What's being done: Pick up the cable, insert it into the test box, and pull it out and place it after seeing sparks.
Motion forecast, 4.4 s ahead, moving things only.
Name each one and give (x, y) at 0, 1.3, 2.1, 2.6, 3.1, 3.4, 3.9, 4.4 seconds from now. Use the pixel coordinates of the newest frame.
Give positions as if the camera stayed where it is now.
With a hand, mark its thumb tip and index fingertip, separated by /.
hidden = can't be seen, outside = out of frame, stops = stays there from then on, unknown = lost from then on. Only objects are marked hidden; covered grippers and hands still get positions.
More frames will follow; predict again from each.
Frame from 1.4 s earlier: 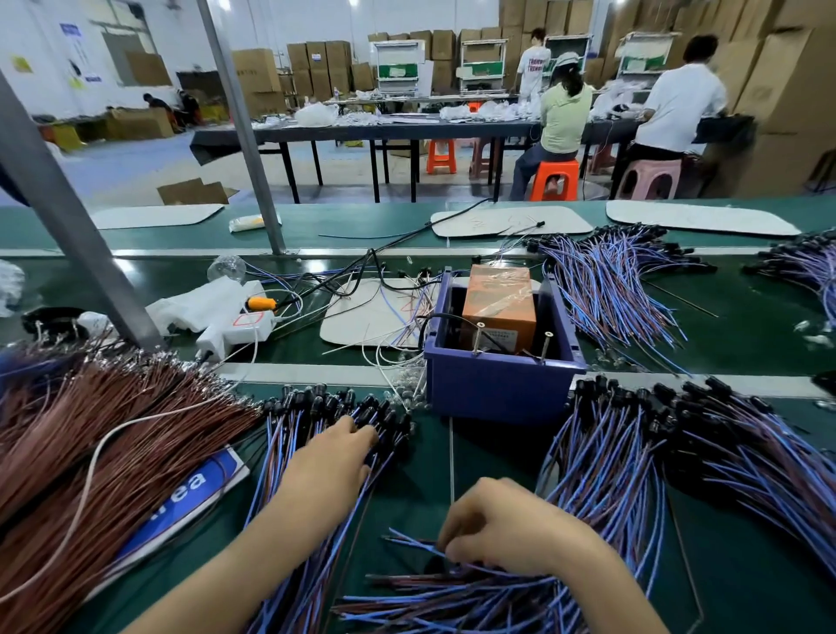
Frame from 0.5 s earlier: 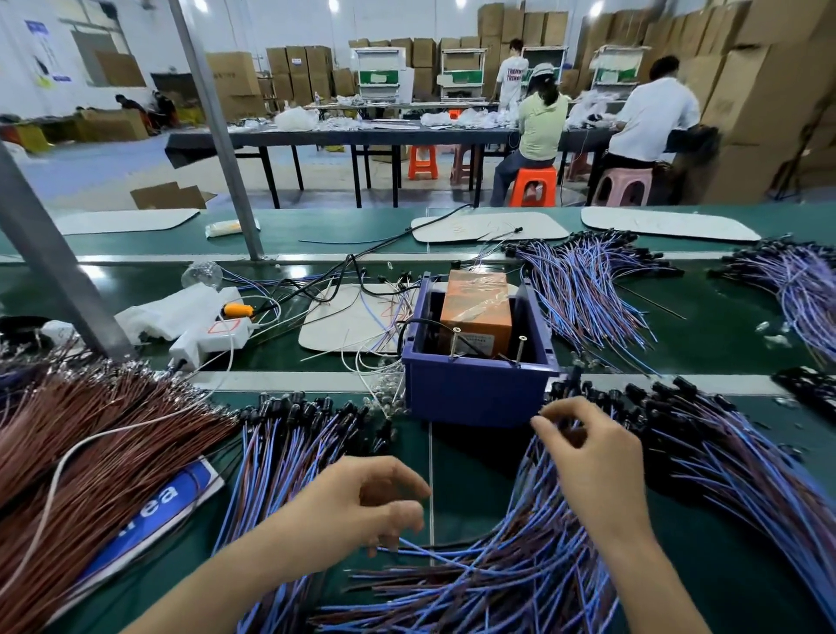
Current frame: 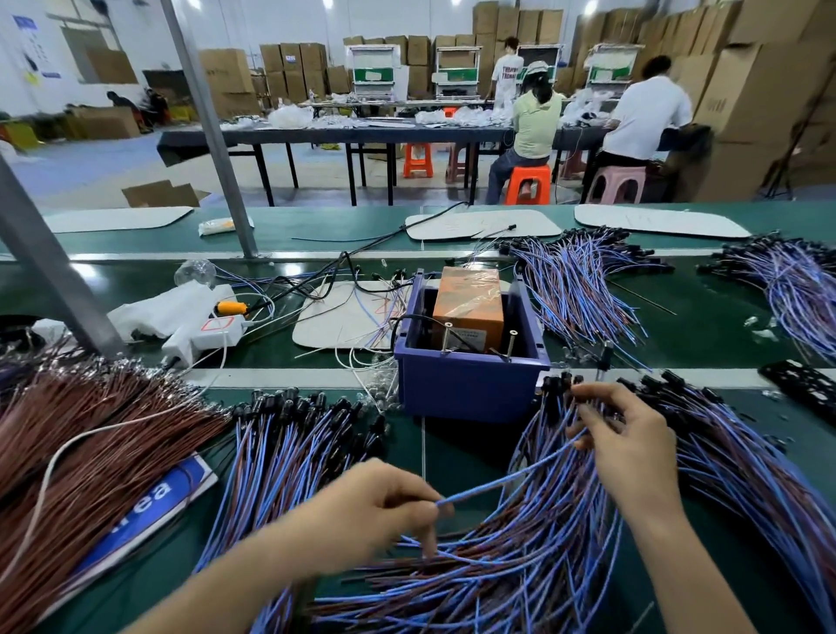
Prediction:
blue and brown cable with black socket: (522, 473) (500, 457) (500, 468) (491, 478) hidden hidden hidden hidden
blue and brown cable with black socket: hidden hidden hidden hidden hidden (298, 512) (467, 446) (509, 462)
left hand: (437, 505)/(454, 520) (457, 384)/(458, 388) (447, 384)/(450, 390) (443, 438)/(451, 441) (334, 440)/(335, 408) (339, 427)/(336, 424) (399, 450)/(404, 464) (388, 460)/(392, 471)
right hand: (581, 407)/(568, 393) (497, 403)/(502, 398) (518, 406)/(517, 396) (475, 437)/(463, 433) (416, 508)/(414, 506) (413, 473)/(409, 480) (544, 371)/(521, 389) (598, 357)/(632, 344)

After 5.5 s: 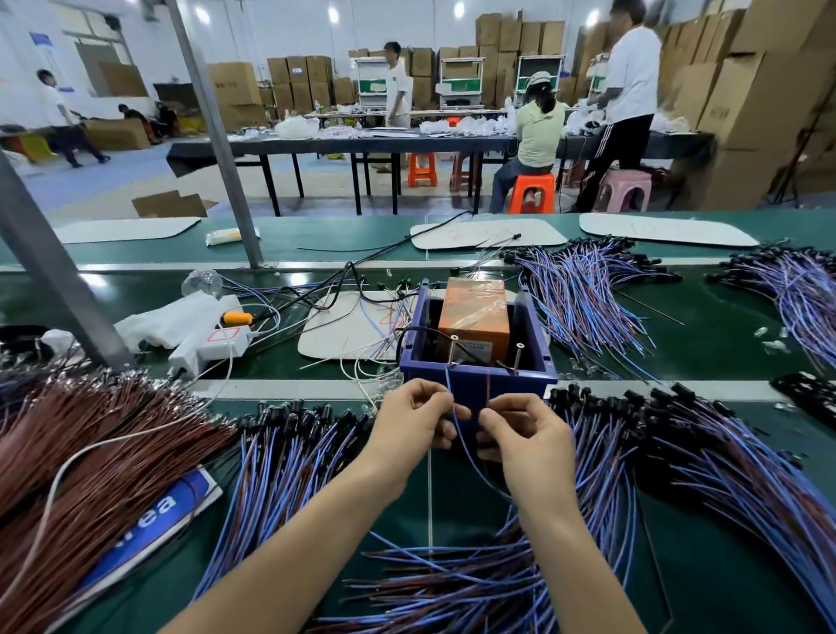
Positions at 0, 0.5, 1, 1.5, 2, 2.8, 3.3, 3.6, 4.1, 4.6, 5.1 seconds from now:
blue and brown cable with black socket: (504, 494) (503, 488) (506, 490) (476, 538) hidden hidden hidden hidden hidden hidden hidden
blue and brown cable with black socket: hidden hidden hidden hidden hidden (367, 496) (493, 494) (506, 491) (535, 484) (518, 499) (522, 479)
left hand: (449, 396)/(453, 398) (444, 385)/(449, 389) (442, 389)/(446, 392) (461, 511)/(469, 512) (378, 473)/(366, 450) (405, 450)/(421, 432) (436, 499)/(446, 513) (377, 489)/(376, 509) (463, 441)/(462, 455) (498, 414)/(501, 418) (475, 396)/(469, 395)
right hand: (483, 412)/(485, 409) (512, 410)/(512, 402) (520, 410)/(520, 402) (458, 503)/(448, 511) (430, 520)/(413, 529) (450, 475)/(438, 472) (580, 431)/(554, 442) (619, 419)/(623, 385) (491, 452)/(507, 395) (502, 448)/(493, 439) (520, 448)/(510, 426)

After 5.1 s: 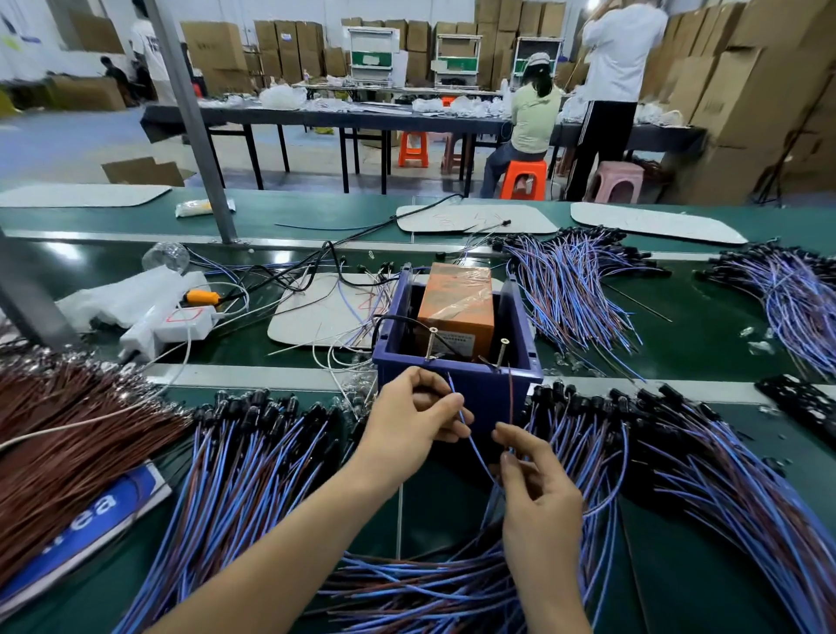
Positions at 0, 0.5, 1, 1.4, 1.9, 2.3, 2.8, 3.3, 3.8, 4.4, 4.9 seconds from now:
blue and brown cable with black socket: hidden hidden hidden hidden hidden hidden (306, 525) (373, 530) (513, 429) (519, 503) (478, 494)
left hand: (454, 394)/(447, 393) (450, 391)/(450, 393) (426, 395)/(430, 389) (416, 394)/(423, 393) (424, 415)/(436, 410) (315, 400)/(323, 404) (332, 457)/(329, 422) (450, 455)/(454, 447) (404, 427)/(418, 447) (442, 471)/(435, 499) (450, 387)/(456, 389)
right hand: (499, 452)/(490, 429) (491, 454)/(482, 434) (489, 455)/(479, 436) (490, 455)/(482, 431) (497, 452)/(473, 470) (433, 486)/(474, 542) (432, 479)/(472, 526) (453, 471)/(412, 482) (659, 442)/(630, 406) (440, 468)/(434, 419) (465, 464)/(455, 465)

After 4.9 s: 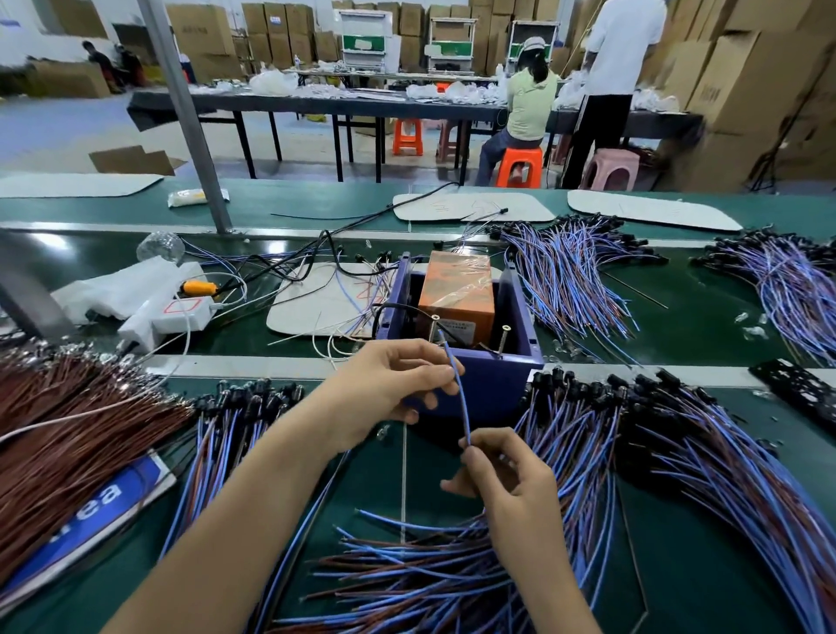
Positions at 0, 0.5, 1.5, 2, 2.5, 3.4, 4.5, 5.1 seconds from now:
blue and brown cable with black socket: (481, 477) (489, 496) (490, 508) (471, 521) hidden hidden hidden hidden
blue and brown cable with black socket: hidden hidden hidden hidden (311, 512) (515, 452) (537, 526) (537, 528)
left hand: (452, 373)/(459, 375) (428, 370)/(435, 380) (421, 373)/(425, 381) (330, 379)/(335, 387) (363, 423)/(359, 408) (431, 436)/(443, 451) (444, 383)/(452, 392) (472, 405)/(471, 412)
right hand: (467, 448)/(458, 450) (503, 449)/(504, 399) (508, 458)/(504, 402) (462, 475)/(441, 487) (406, 498)/(392, 507) (567, 423)/(554, 444) (471, 440)/(465, 441) (494, 434)/(488, 438)

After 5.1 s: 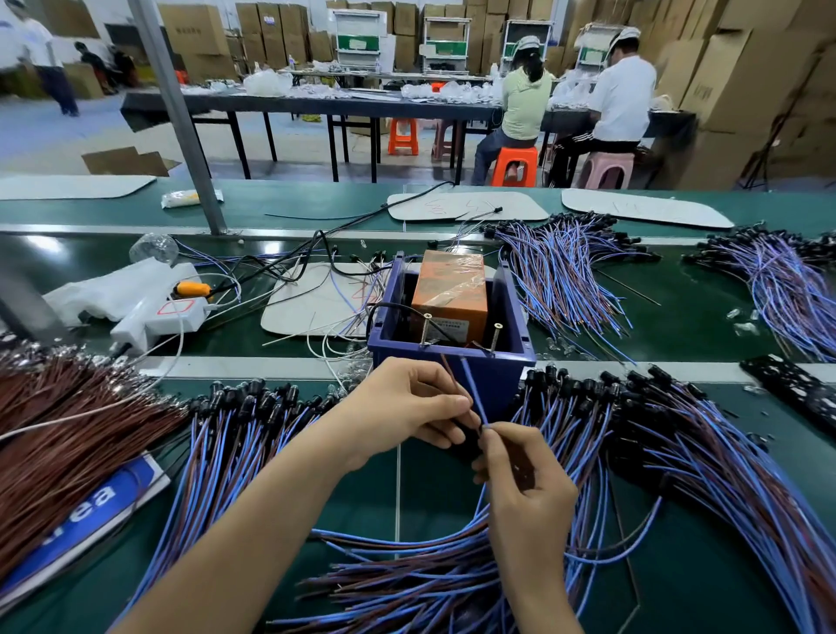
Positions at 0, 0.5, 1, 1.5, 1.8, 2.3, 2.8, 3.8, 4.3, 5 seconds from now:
blue and brown cable with black socket: (529, 523) (520, 519) (518, 520) (518, 520) (518, 521) (517, 521) (525, 524) (500, 503) hidden hidden
blue and brown cable with black socket: hidden hidden hidden hidden hidden hidden hidden (279, 493) (311, 481) (511, 464)
left hand: (464, 403)/(464, 409) (437, 375)/(445, 396) (427, 371)/(437, 393) (432, 373)/(441, 391) (431, 374)/(442, 390) (428, 374)/(440, 390) (458, 376)/(468, 382) (333, 408)/(322, 398) (403, 409)/(416, 400) (429, 432)/(445, 442)
right hand: (487, 431)/(480, 435) (499, 433)/(507, 397) (496, 438)/(501, 395) (489, 439)/(492, 395) (493, 438)/(498, 397) (494, 438)/(497, 397) (466, 435)/(465, 410) (551, 461)/(519, 467) (485, 436)/(476, 422) (578, 433)/(583, 445)

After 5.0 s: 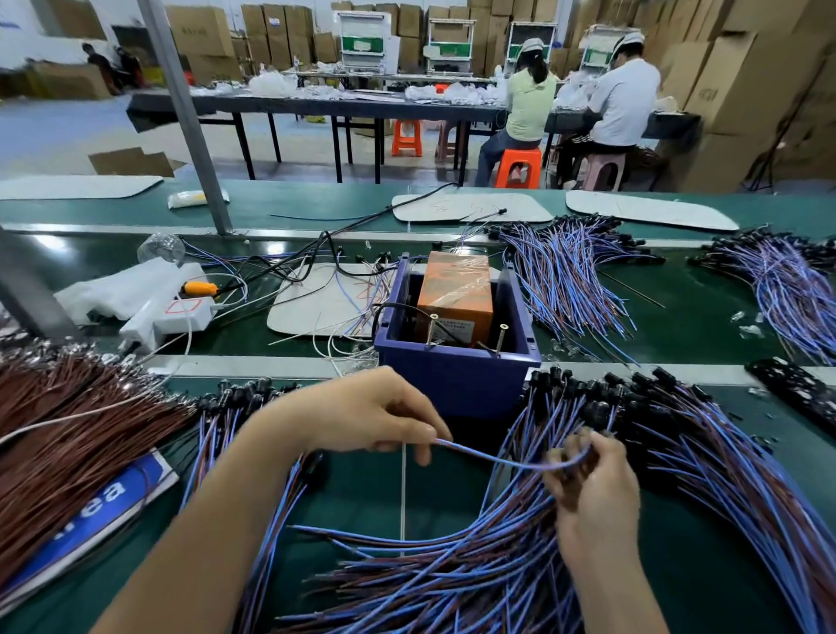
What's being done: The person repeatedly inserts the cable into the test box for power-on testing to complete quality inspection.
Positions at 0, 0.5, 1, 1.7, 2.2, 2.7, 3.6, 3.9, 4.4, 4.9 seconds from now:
blue and brown cable with black socket: (516, 464) (510, 498) (503, 492) (499, 480) (500, 477) (497, 476) hidden hidden hidden hidden
blue and brown cable with black socket: hidden hidden hidden hidden hidden hidden hidden (277, 533) (293, 546) (417, 531)
left hand: (435, 431)/(451, 441) (406, 411)/(411, 422) (447, 400)/(451, 372) (439, 367)/(445, 379) (429, 364)/(443, 369) (428, 363)/(441, 367) (331, 431)/(329, 413) (323, 455)/(324, 439) (360, 458)/(369, 443) (484, 455)/(492, 405)
right hand: (583, 434)/(588, 445) (531, 427)/(599, 398) (459, 450)/(451, 443) (497, 440)/(490, 421) (497, 440)/(490, 416) (494, 440)/(491, 408) (414, 484)/(421, 514) (418, 474)/(417, 504) (429, 466)/(419, 491) (519, 427)/(502, 412)

